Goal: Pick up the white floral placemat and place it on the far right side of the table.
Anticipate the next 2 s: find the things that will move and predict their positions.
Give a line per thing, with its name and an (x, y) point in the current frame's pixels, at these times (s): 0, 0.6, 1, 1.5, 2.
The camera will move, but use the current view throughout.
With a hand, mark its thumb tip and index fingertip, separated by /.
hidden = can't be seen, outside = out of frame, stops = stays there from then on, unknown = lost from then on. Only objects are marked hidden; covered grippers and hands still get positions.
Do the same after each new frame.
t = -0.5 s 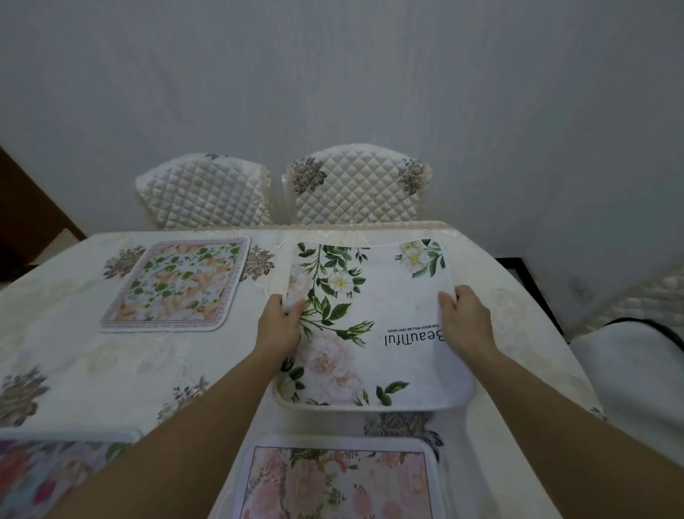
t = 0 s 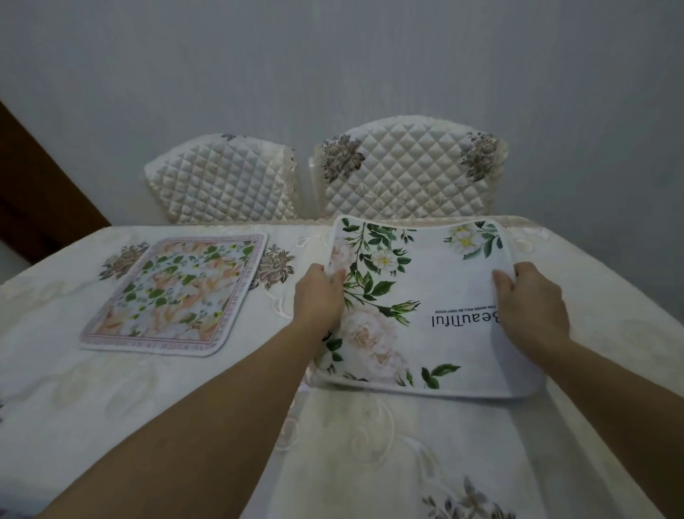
left hand: (339, 267)/(330, 280) (341, 273)/(322, 266) (403, 269)/(396, 239) (394, 271)/(387, 243) (377, 291)/(356, 258)
right hand: (503, 269)/(513, 287) (494, 277)/(516, 278) (401, 279)/(402, 249) (431, 277)/(450, 243) (479, 294)/(515, 260)

